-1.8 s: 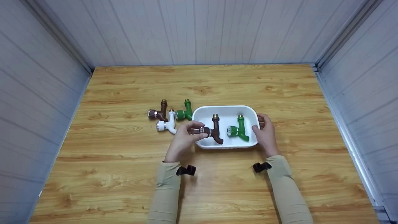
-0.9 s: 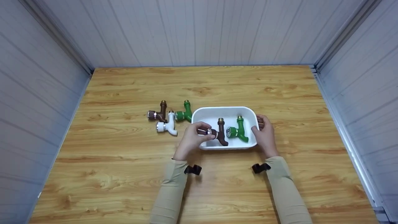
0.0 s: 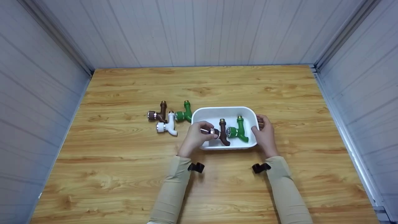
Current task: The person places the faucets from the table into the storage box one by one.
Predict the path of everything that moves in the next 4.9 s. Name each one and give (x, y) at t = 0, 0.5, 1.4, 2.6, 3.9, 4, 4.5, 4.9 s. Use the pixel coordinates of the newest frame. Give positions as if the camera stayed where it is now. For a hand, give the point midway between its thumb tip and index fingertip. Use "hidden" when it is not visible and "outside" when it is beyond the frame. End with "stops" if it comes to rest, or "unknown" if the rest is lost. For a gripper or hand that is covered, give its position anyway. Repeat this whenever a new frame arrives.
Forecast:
left hand: (213, 132) (215, 131) (216, 131) (210, 121) (209, 123) (209, 122) (206, 123) (205, 122)

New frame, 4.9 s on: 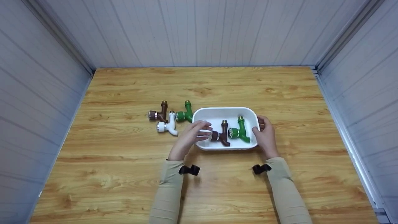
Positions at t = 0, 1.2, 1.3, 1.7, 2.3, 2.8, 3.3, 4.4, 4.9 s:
left hand: (206, 123) (196, 122) (194, 122) (188, 123) (179, 125) (168, 125) (162, 129) (147, 121) (147, 117)

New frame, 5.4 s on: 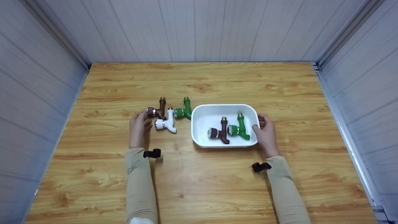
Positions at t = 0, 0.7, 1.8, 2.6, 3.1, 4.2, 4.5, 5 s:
brown faucet: (160, 112) (160, 112) (160, 113) (159, 113) (157, 113) (161, 112) (167, 112) (182, 112)
left hand: (145, 110) (146, 107) (149, 110) (148, 111) (146, 111) (149, 111) (154, 110) (169, 110)

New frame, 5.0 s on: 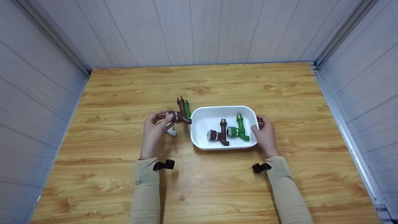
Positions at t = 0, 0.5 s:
brown faucet: (181, 115) (198, 119)
left hand: (168, 113) (185, 116)

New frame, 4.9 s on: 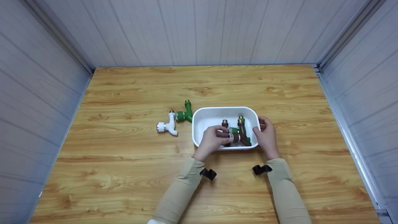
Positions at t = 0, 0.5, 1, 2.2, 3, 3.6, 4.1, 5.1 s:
left hand: (229, 135) (228, 136) (228, 133) (220, 124) (212, 121) (205, 120) (198, 120) (181, 124)

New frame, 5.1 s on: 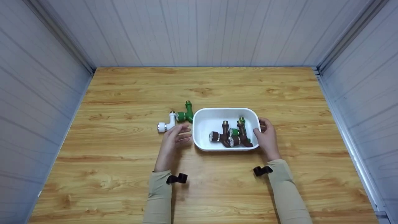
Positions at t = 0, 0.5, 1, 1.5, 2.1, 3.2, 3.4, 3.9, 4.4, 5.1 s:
left hand: (182, 124) (178, 127) (167, 132) (157, 131) (154, 128) (155, 123) (156, 122) (160, 124) stops

